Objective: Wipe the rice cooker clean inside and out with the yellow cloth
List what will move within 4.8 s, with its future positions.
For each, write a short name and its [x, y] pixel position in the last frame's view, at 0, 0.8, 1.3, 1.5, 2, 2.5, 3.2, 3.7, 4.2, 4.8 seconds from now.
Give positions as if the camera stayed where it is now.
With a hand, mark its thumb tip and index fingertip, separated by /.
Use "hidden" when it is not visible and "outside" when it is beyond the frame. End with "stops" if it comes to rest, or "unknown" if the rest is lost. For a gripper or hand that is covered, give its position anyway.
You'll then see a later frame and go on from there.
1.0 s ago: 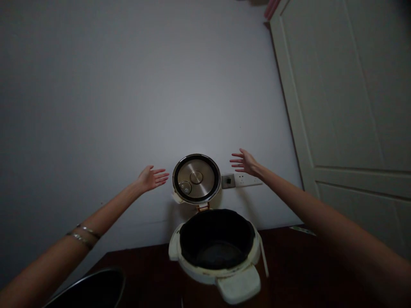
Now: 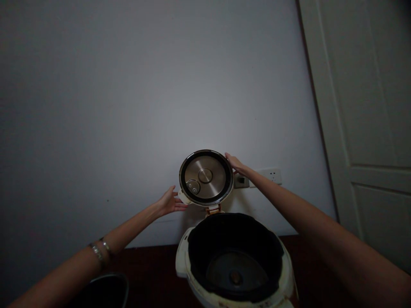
hinged rice cooker lid: [205, 177] [207, 177] [209, 178] [210, 179] [214, 184] [216, 193] [224, 209] [227, 223] [231, 238] [232, 244]
left hand: [177, 186]/[184, 194] [173, 186]/[185, 194] [169, 188]/[180, 194] [179, 171]/[186, 178] [206, 169]/[208, 174] [219, 182]/[223, 184] [230, 188]/[224, 197] unknown
right hand: [226, 152]/[221, 160] [226, 157]/[225, 159] [232, 160]/[232, 161] [235, 163]/[235, 162] [245, 173]/[244, 169] [253, 187]/[250, 180] [265, 208]/[261, 198] [307, 213]/[292, 206] [350, 259]/[344, 256] [346, 259]/[338, 254]

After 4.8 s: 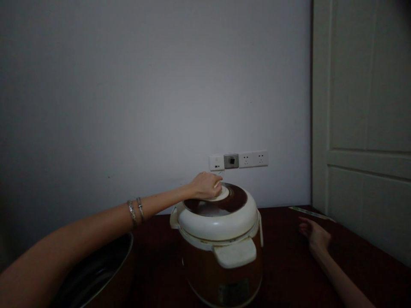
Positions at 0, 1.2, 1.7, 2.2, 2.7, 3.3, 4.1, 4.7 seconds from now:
yellow and black cloth: hidden hidden outside outside outside outside [232, 193] [223, 197]
left hand: [220, 186]/[221, 184] [219, 186]/[223, 182] [223, 182]/[224, 174] [185, 165]/[189, 158] [173, 197]/[178, 192] [182, 195]/[183, 189] [180, 197]/[183, 191] [179, 198]/[183, 193]
right hand: [307, 221]/[302, 219] [305, 220]/[300, 218] [305, 219]/[299, 219] [300, 190]/[293, 188] outside outside [222, 197]/[222, 201] [218, 202]/[222, 208]

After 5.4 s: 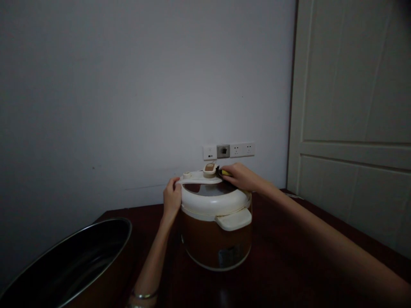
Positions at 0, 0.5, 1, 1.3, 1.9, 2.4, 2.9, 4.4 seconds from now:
yellow and black cloth: [225, 174] [231, 169] [230, 169] [232, 169] [225, 170] [228, 176] [231, 170] [231, 210]
right hand: [221, 178]/[223, 182] [217, 171]/[219, 173] [220, 169]/[221, 171] [221, 171]/[219, 173] [219, 171]/[219, 173] [216, 178]/[216, 179] [217, 174]/[214, 174] [207, 236]/[201, 232]

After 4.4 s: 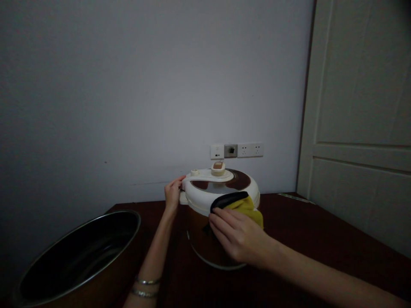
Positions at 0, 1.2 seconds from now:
yellow and black cloth: [241, 208] [192, 239]
left hand: [181, 183]/[185, 177] [163, 211]/[185, 214]
right hand: [216, 232]/[210, 228] [187, 220]/[175, 220]

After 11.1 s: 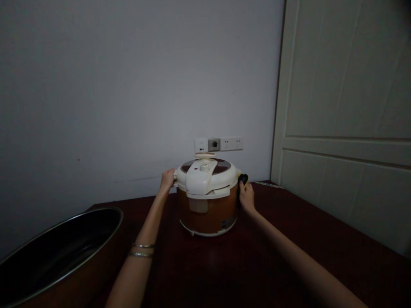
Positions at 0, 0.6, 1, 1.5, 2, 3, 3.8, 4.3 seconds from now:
yellow and black cloth: [243, 180] [242, 183] [226, 184] [233, 185] [226, 191] [245, 193] hidden hidden
right hand: [241, 180]/[239, 188] [241, 187]/[237, 185] [229, 196]/[226, 181] [235, 194]/[228, 186] [231, 197]/[223, 192] [248, 193]/[243, 191] unknown

